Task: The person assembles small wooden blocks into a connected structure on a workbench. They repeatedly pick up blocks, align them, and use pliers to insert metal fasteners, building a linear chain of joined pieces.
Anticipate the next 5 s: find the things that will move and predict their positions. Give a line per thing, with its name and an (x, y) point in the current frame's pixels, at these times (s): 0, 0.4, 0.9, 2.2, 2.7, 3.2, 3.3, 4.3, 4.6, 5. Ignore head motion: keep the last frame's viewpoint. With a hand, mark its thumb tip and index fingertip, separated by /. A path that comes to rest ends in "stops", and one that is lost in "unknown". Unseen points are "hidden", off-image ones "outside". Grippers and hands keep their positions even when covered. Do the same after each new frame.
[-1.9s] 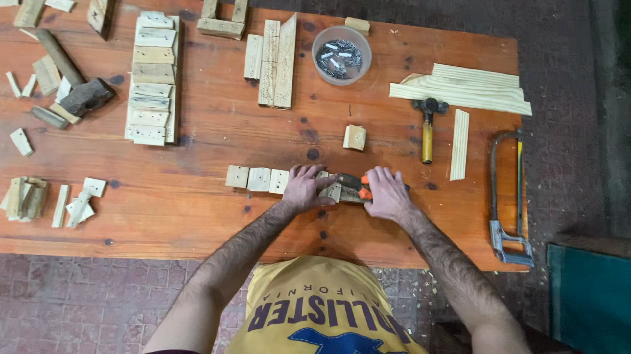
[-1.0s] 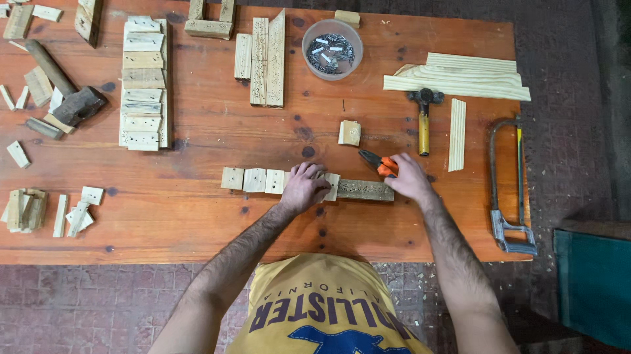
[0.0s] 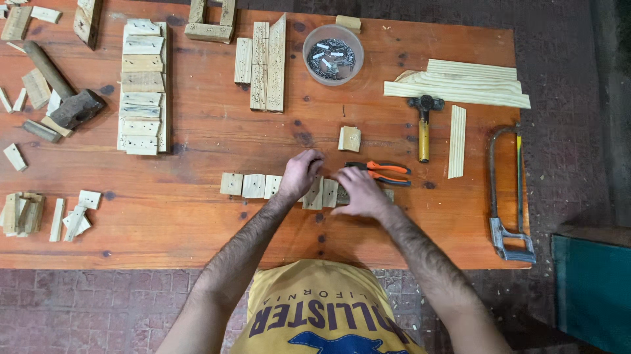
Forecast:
orange-handled pliers: (378, 170) (378, 170) (378, 170) (378, 170) (365, 163) (367, 167) (368, 165) (326, 191) (321, 193) (319, 194)
small wooden block: (330, 193) (344, 167) (349, 136) stops
left hand: (322, 162)/(323, 159) (311, 158)/(311, 154) (309, 155)/(308, 149) (302, 162)/(302, 158) (309, 200)/(309, 186) (314, 194)/(313, 190) (313, 197)/(312, 189) (307, 214)/(311, 166) (308, 214)/(314, 174) (314, 214)/(314, 173)
right hand: (329, 218)/(335, 178) (339, 185)/(345, 152) (347, 155)/(351, 120) (337, 107)/(335, 105) (377, 176)/(379, 161) (380, 182)/(382, 162) (380, 181)/(383, 162) (349, 207)/(342, 181) (343, 208)/(336, 180) (340, 210)/(332, 181)

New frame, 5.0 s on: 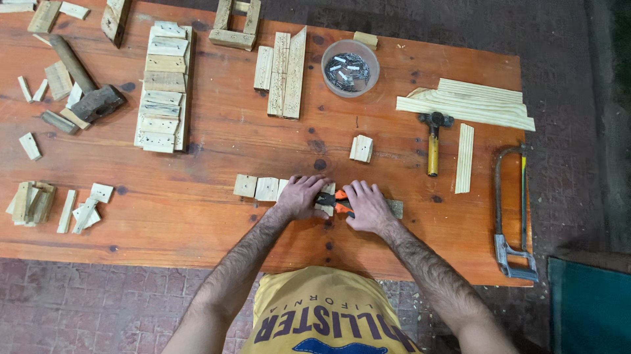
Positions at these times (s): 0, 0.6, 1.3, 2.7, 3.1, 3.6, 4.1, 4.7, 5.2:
orange-handled pliers: (337, 201) (338, 201) (338, 201) (363, 176) (360, 176) (371, 175) stops
thin metal nail: hidden hidden hidden hidden (325, 184) (339, 178) (339, 160) (346, 104) hidden
left hand: (328, 221)/(330, 181) (330, 220)/(335, 182) (328, 221)/(335, 182) (327, 195)/(327, 191) (325, 189)/(326, 180) (336, 183)/(334, 178) (338, 163)/(337, 161) (329, 137)/(326, 137) (325, 141)/(323, 140)
right hand: (352, 219)/(346, 190) (356, 221)/(345, 186) (358, 222)/(347, 187) (373, 193)/(369, 171) (365, 195)/(365, 169) (344, 183)/(342, 176) (343, 162)/(343, 156) (348, 106)/(347, 109) (357, 105)/(355, 104)

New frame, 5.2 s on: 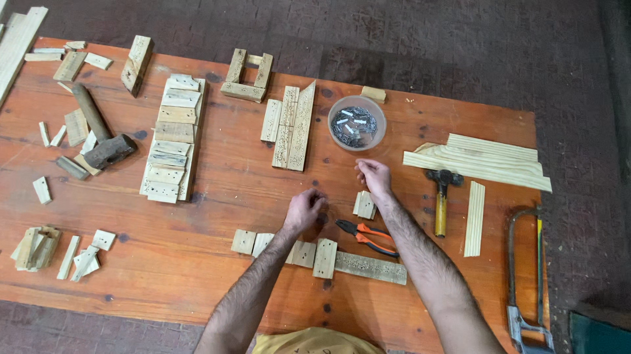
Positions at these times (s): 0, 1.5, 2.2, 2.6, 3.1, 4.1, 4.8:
orange-handled pliers: (366, 235) (366, 235) (366, 235) (366, 235) (363, 239) (375, 238) (355, 261)
long wooden bar with nailed blocks: (318, 259) (318, 260) (319, 258) (319, 257) (321, 258) (353, 259) (350, 263)
small wooden block: (324, 259) (342, 248) (365, 207) stops
left hand: (325, 200)/(323, 199) (333, 277)/(339, 232) (314, 280)/(321, 246) (306, 273)/(310, 241) (305, 274)/(307, 249) (339, 275)/(342, 246) (329, 276)/(330, 243)
right hand: (360, 162)/(358, 160) (350, 248)/(350, 238) (375, 209)/(379, 204) (376, 209)/(379, 208) (371, 257)/(376, 232) (389, 254)/(388, 235) (374, 282)/(366, 251)

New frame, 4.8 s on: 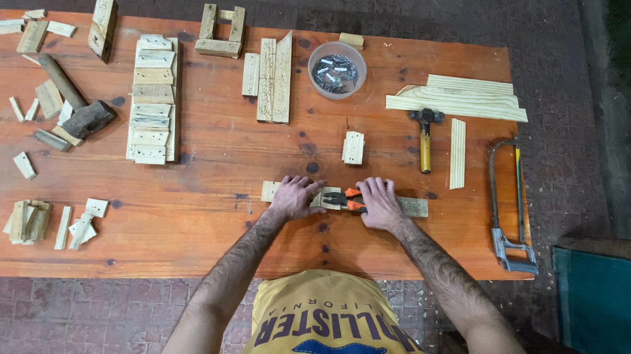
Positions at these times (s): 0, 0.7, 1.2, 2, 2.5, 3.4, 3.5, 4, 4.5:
orange-handled pliers: (348, 199) (344, 199) (341, 198) (339, 200) (358, 200) (358, 176) (357, 177) (357, 176) (362, 181)
thin metal nail: hidden hidden hidden hidden hidden hidden hidden (331, 172) (343, 156)
left hand: (325, 213)/(323, 183) (332, 212)/(336, 186) (332, 211)/(336, 186) (330, 213)/(333, 193) (330, 214)/(330, 193) (320, 193)/(317, 189) (321, 193)/(319, 189) (328, 177)/(328, 176) (343, 158)/(342, 154)
right hand: (368, 215)/(358, 187) (364, 218)/(353, 189) (368, 218)/(352, 187) (364, 221)/(349, 187) (377, 223)/(366, 196) (373, 194)/(366, 169) (371, 194)/(363, 169) (370, 193)/(365, 171) (345, 158)/(343, 150)

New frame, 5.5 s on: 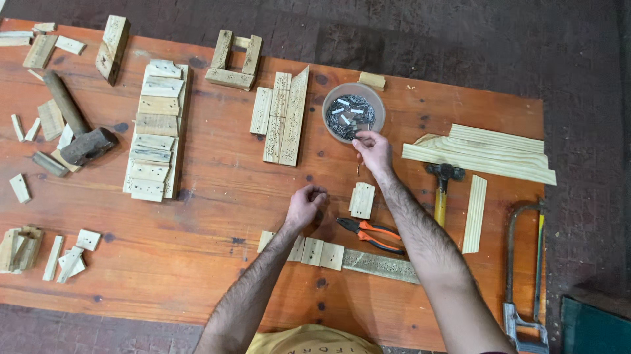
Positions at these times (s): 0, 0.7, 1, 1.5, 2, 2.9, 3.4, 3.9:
orange-handled pliers: (370, 233) (370, 233) (365, 230) (371, 227) (368, 238) (363, 244) (383, 241) (389, 241)
long wooden bar with nailed blocks: (345, 259) (345, 259) (347, 260) (347, 259) (350, 259) (357, 261) stops
small wooden block: (332, 257) (332, 257) (332, 257) (332, 257) (332, 257) (332, 257) (357, 225) (363, 202)
left hand: (326, 195)/(326, 192) (321, 230)/(322, 220) (309, 280)/(310, 248) (308, 279)/(308, 247) (311, 275)/(312, 246) (330, 285)/(333, 242) (352, 247)/(357, 217) (357, 218)/(362, 190)
right hand: (353, 142)/(357, 136) (380, 215)/(381, 209) (374, 254)/(379, 233) (380, 257)/(383, 235) (379, 270)/(377, 246) (369, 277)/(371, 251) (389, 273)/(395, 249) (395, 270)/(403, 246)

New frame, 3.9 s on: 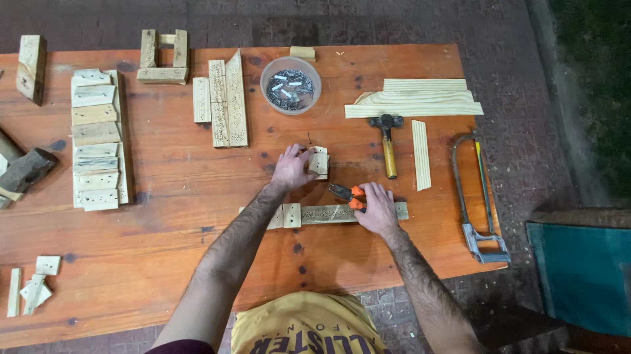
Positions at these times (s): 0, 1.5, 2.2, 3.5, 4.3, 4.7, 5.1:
orange-handled pliers: (353, 197) (304, 217) (298, 217) (330, 214) stops
thin metal nail: hidden hidden hidden hidden (298, 200) (295, 180) (300, 122)
left hand: (315, 178)/(314, 152) (293, 235)/(291, 206) (294, 233)/(292, 207) (278, 214)/(276, 210) (299, 204)/(298, 197) (293, 187)/(292, 179) (278, 163)/(278, 156)
right hand: (359, 214)/(360, 191) (314, 231)/(309, 206) (322, 232)/(304, 203) (340, 230)/(333, 206) (304, 204)/(304, 199) (299, 187)/(298, 182) (303, 126)/(305, 123)

